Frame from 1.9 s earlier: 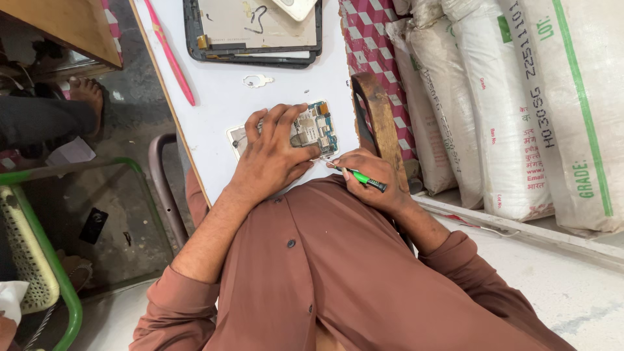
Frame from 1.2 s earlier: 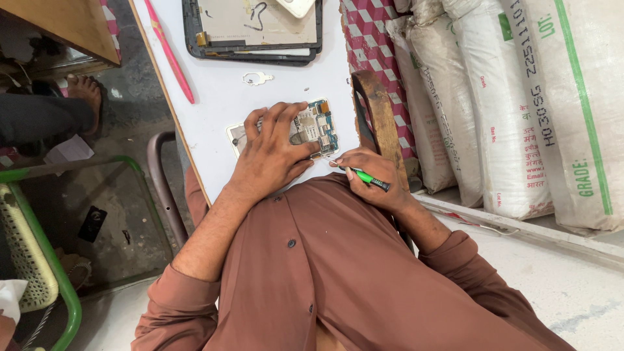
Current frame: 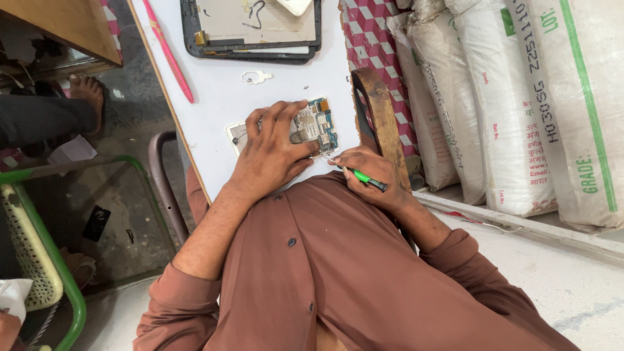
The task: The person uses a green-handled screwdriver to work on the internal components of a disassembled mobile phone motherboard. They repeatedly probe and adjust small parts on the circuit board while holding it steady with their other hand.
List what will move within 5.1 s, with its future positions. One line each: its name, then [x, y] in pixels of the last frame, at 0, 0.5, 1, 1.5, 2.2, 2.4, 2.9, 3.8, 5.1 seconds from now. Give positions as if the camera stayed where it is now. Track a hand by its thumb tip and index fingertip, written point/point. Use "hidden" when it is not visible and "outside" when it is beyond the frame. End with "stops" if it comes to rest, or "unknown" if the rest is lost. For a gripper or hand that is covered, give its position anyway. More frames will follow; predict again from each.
left hand: [310, 166]/[314, 150] [311, 165]/[313, 155] [310, 161]/[304, 164] [310, 160]/[307, 161] [309, 165]/[310, 141] [309, 165]/[310, 130] [308, 165]/[310, 122] [310, 162]/[309, 127] [309, 162]/[309, 128]

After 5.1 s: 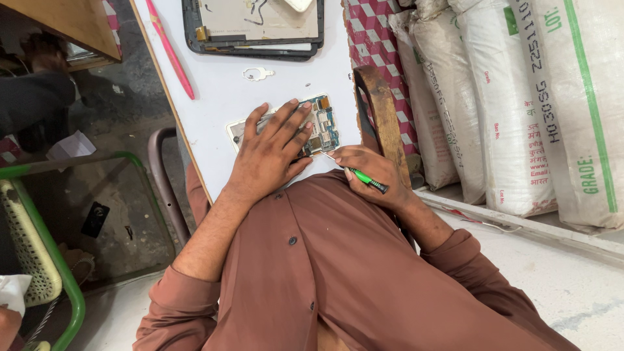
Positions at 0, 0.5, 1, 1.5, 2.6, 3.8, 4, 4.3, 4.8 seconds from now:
green and black screwdriver: [358, 174] [356, 174] [358, 176] [356, 177] [353, 176] [357, 121] [358, 129] [350, 127] [348, 130]
left hand: [309, 163]/[310, 128] [310, 163]/[309, 128] [311, 163]/[308, 134] [309, 164]/[308, 135] [309, 162]/[309, 133] [318, 149]/[305, 97] [327, 162]/[305, 97] [321, 167]/[308, 99] [319, 165]/[307, 98]
right hand: [348, 172]/[338, 161] [349, 172]/[338, 162] [347, 173]/[338, 163] [347, 174]/[337, 165] [342, 175]/[332, 166] [342, 115]/[342, 98] [340, 117]/[333, 102] [340, 118]/[330, 105] [338, 122]/[327, 111]

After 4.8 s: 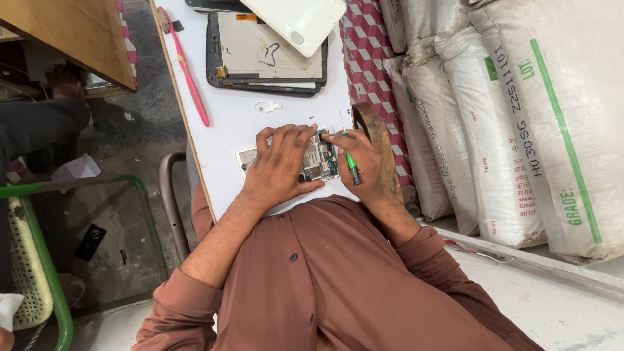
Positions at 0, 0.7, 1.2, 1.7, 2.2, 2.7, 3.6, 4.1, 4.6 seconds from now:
green and black screwdriver: [349, 156] [346, 157] [345, 146] [344, 145] [345, 142] [340, 140] [365, 147] [354, 161] [353, 161]
left hand: [321, 187]/[312, 126] [321, 186]/[312, 133] [322, 185]/[313, 138] [322, 185]/[314, 138] [323, 183]/[318, 138] [322, 183]/[319, 138] [322, 185]/[313, 136] stops
right hand: [340, 148]/[331, 138] [343, 154]/[331, 143] [331, 147]/[325, 134] [339, 146]/[327, 134] [340, 145]/[327, 134] [338, 147]/[331, 136] [354, 139]/[345, 132] [343, 160]/[341, 146] [342, 159]/[340, 147]

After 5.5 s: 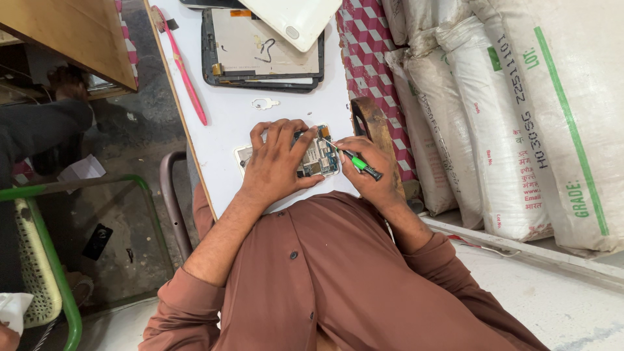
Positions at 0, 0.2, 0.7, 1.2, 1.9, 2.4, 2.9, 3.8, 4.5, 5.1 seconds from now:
green and black screwdriver: [354, 159] [357, 160] [353, 157] [352, 157] [356, 159] [352, 158] [354, 159] [362, 138] [354, 153] [357, 149]
right hand: [342, 157]/[340, 146] [344, 157]/[342, 147] [339, 155]/[338, 143] [340, 154]/[339, 143] [344, 157]/[341, 146] [342, 157]/[339, 145] [341, 156]/[338, 145] [345, 140]/[338, 129] [338, 156]/[335, 151] [339, 155]/[337, 148]

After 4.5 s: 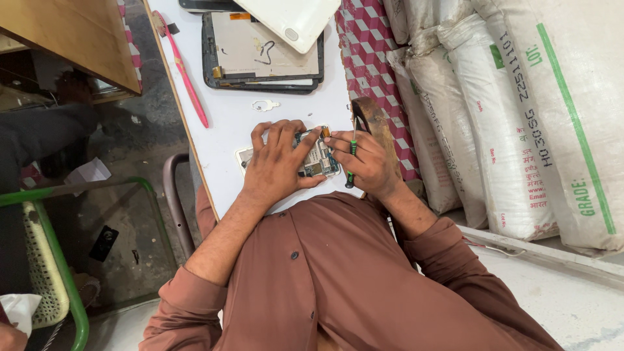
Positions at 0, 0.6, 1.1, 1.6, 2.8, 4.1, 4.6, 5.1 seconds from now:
green and black screwdriver: [353, 154] [356, 150] [352, 144] [355, 138] [354, 133] [349, 146] [367, 138] [359, 142]
right hand: [337, 157]/[334, 152] [338, 156]/[336, 149] [335, 151]/[333, 143] [343, 142]/[333, 134] [329, 142]/[328, 133] [331, 151]/[332, 148] [349, 137]/[342, 125] [354, 133]/[340, 129]

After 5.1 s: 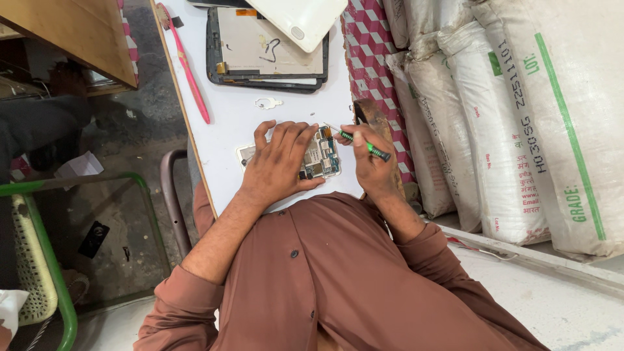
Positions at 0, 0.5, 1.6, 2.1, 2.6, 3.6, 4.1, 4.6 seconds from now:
green and black screwdriver: [362, 143] [358, 151] [357, 152] stops
right hand: [358, 135]/[343, 130] [347, 141]/[341, 140] stops

